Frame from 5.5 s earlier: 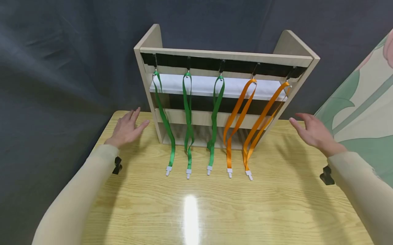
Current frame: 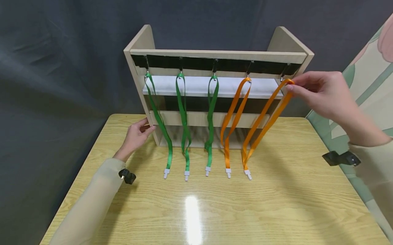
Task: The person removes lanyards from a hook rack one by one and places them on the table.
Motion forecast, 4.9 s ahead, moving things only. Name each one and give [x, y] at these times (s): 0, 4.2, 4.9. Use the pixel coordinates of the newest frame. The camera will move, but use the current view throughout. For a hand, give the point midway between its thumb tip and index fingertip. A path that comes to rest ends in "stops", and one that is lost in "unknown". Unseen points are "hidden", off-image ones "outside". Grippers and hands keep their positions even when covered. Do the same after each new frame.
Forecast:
orange lanyard: [262, 126] hidden [316, 156]

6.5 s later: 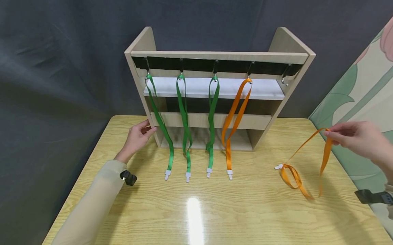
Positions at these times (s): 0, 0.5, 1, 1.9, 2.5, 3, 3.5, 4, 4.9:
orange lanyard: [305, 169] [302, 173] [299, 176] [296, 178] [296, 183] stops
right hand: [329, 134] [322, 138] [315, 147] [306, 160] [301, 170] [300, 175] [300, 178] [300, 179] [287, 152]

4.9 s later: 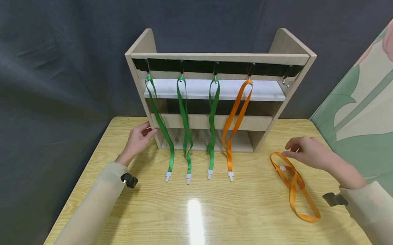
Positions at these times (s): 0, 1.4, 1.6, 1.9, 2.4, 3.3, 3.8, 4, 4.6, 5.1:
orange lanyard: [234, 125] [234, 125] [234, 125] [234, 125] [234, 125] [232, 124] [234, 124] [234, 125] [247, 124] [260, 121]
right hand: [289, 154] [258, 101] [256, 99] [253, 97] [251, 93] [251, 93] [253, 91] [256, 91] [272, 87] [292, 76]

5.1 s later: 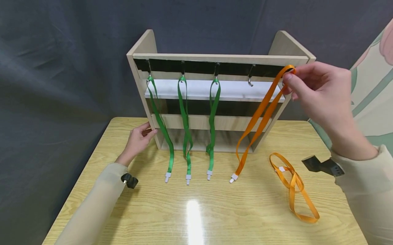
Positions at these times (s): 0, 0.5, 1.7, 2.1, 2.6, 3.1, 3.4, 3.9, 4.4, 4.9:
orange lanyard: [259, 122] [272, 112] [290, 130] [287, 140] [282, 149] [276, 160] [271, 163] [267, 169] [260, 173] [259, 174]
right hand: [291, 77] [309, 66] [322, 90] [320, 103] [310, 114] [300, 123] [294, 127] [285, 132] [278, 135] [278, 137]

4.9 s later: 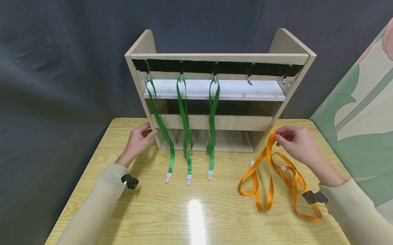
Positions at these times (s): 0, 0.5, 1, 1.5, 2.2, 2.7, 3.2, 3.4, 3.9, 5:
orange lanyard: [260, 174] [259, 175] [257, 176] [257, 177] [257, 180] stops
right hand: [279, 137] [272, 142] [267, 144] [266, 148] [264, 154] [262, 155] [261, 158] [261, 159] [262, 159] [243, 144]

